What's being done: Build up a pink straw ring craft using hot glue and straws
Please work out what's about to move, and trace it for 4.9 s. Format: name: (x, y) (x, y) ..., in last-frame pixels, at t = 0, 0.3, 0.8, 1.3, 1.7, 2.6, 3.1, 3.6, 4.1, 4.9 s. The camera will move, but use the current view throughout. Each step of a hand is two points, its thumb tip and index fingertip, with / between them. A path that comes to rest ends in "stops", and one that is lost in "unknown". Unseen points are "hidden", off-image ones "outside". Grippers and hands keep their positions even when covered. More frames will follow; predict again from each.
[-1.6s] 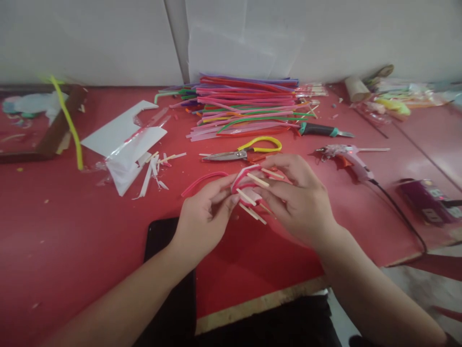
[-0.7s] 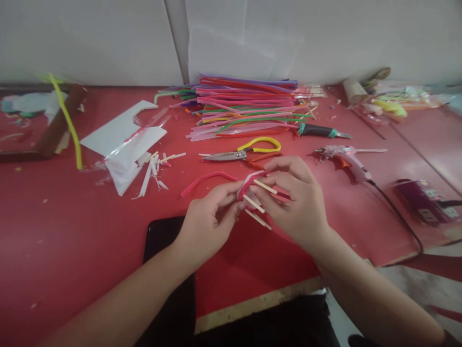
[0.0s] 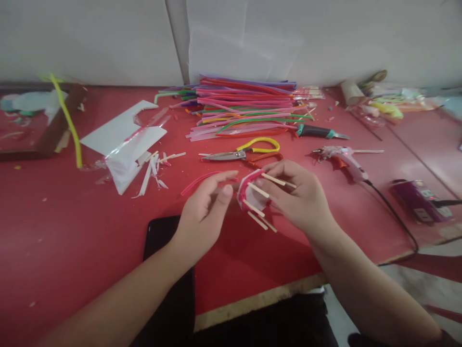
pink straw ring craft with wooden sticks: (254, 194) (253, 191) (251, 191) (251, 191) (251, 194) (252, 199) (250, 193) (247, 184) (247, 192) (249, 195)
left hand: (233, 188)/(235, 176) (225, 179)/(226, 177) (218, 178)/(220, 174) (219, 178)/(215, 164) (242, 191)/(235, 183) (245, 199)/(244, 196) (241, 193)/(242, 191) (237, 187)/(235, 184) (246, 197)/(241, 189) (240, 197)/(240, 192)
right hand: (257, 181)/(265, 185) (257, 179)/(264, 183) (258, 179)/(261, 182) (258, 179)/(262, 184) (256, 182)/(261, 188) (252, 192)/(254, 194) (258, 183)/(249, 186) (261, 179)/(257, 185) (254, 185)/(251, 195) (251, 195)/(246, 203)

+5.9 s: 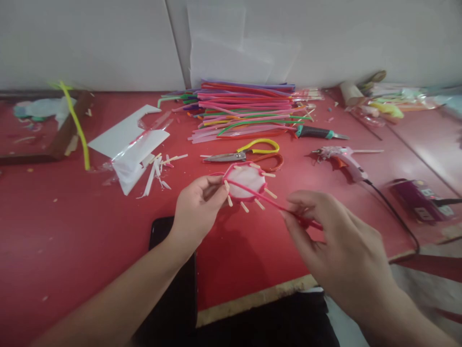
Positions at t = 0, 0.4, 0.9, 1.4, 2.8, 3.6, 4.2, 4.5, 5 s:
pink straw ring craft with wooden sticks: (245, 182) (243, 181) (242, 179) (234, 170) (239, 176) (235, 176) stops
pink hot glue gun: (344, 158) (344, 158) (344, 158) (344, 158) hidden hidden (259, 196) (258, 195) (262, 192)
left hand: (230, 185)/(227, 183) (227, 184)/(224, 182) (226, 184)/(222, 180) (218, 176)/(215, 175) stops
right hand: (293, 212)/(290, 211) (308, 197)/(308, 197) (299, 205)/(302, 190) (277, 209)/(269, 212) unknown

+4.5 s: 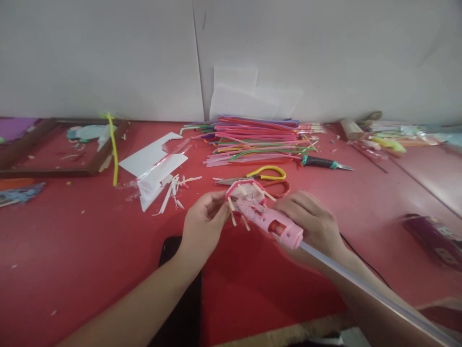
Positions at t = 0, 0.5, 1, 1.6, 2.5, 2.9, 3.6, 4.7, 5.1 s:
pink hot glue gun: (270, 221) (273, 218) (276, 217) (279, 214) (279, 209) (283, 208) (283, 209) (282, 206) (279, 207)
right hand: (275, 216)/(273, 218) (276, 213)/(276, 217) (277, 213)/(279, 217) (281, 211)/(282, 216) (281, 209)/(286, 216) (286, 208)/(290, 214) stops

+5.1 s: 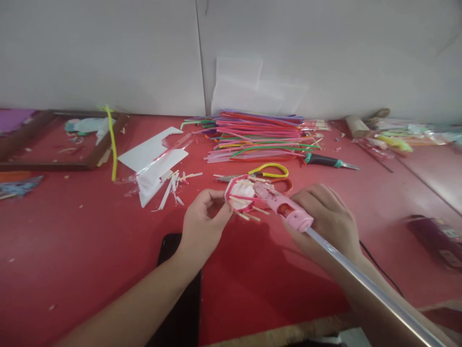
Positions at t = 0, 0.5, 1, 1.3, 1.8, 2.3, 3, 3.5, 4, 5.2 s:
pink hot glue gun: (282, 206) (281, 210) (297, 212) (280, 208) (279, 206) (280, 208) (293, 197) (343, 169) (343, 176) (340, 188)
left hand: (231, 201)/(228, 200) (228, 199)/(225, 198) (226, 193)/(220, 195) (229, 196)/(223, 199) (231, 199)/(225, 200) (229, 199)/(225, 200) (227, 193)/(220, 196) stops
right hand: (289, 207)/(292, 214) (290, 211)/(285, 209) (294, 211)/(293, 204) (287, 208)/(283, 206) (289, 207)/(286, 211) (287, 208)/(287, 213) (299, 199)/(293, 196) (320, 185)/(324, 182) (339, 185)/(340, 185) (265, 193)/(266, 184)

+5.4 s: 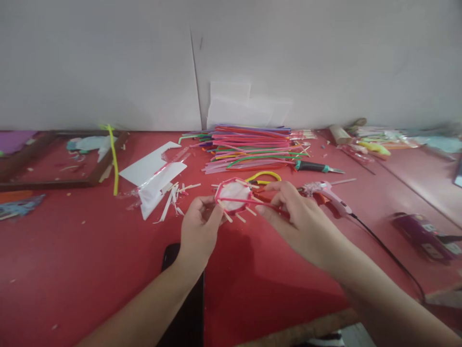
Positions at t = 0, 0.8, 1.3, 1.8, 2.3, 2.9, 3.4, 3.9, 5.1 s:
pink straw ring craft with wooden sticks: (234, 196) (236, 201) (238, 201) (239, 200) (241, 202) (243, 201) (247, 206) (250, 202) (246, 206)
left hand: (224, 201)/(218, 202) (230, 205)/(224, 207) (230, 206)/(228, 201) (232, 206)/(228, 202) (235, 209)/(231, 204) (236, 211)/(233, 196) (234, 213)/(237, 205) (242, 214)/(240, 203) (240, 215)/(234, 207)
right hand: (262, 206)/(264, 198) (250, 197)/(248, 208) (250, 203)/(246, 211) (245, 197)/(244, 208) (243, 198)/(241, 202) (246, 199)/(243, 205) (246, 205)/(243, 209) (248, 204)/(248, 209) (247, 206)/(244, 218)

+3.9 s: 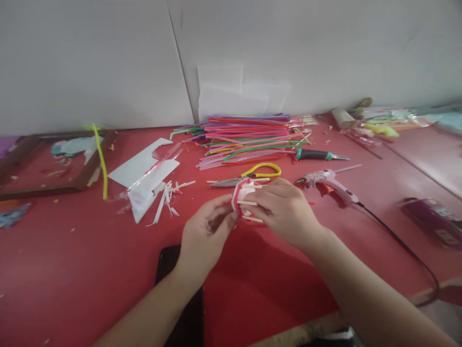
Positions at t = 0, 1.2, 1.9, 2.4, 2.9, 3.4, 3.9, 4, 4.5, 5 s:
pink straw ring craft with wooden sticks: (246, 199) (243, 203) (239, 203) (237, 202) (242, 204) (245, 205) (245, 208) (245, 209) (245, 206) (244, 210)
left hand: (239, 212)/(236, 200) (237, 212)/(231, 204) (231, 211)/(226, 205) (227, 208)/(222, 202) (232, 212)/(227, 205) (239, 213)/(235, 199) (236, 208)/(233, 210) (238, 209)/(233, 208) (237, 211)/(234, 199) (239, 216)/(234, 210)
right hand: (244, 201)/(244, 206) (244, 203)/(241, 216) (240, 204)/(234, 208) (243, 201)/(240, 208) (244, 195)/(240, 200) (245, 195)/(241, 200) (241, 200)/(240, 206) (240, 201)/(241, 207) (247, 198)/(241, 204) (238, 206)/(236, 211)

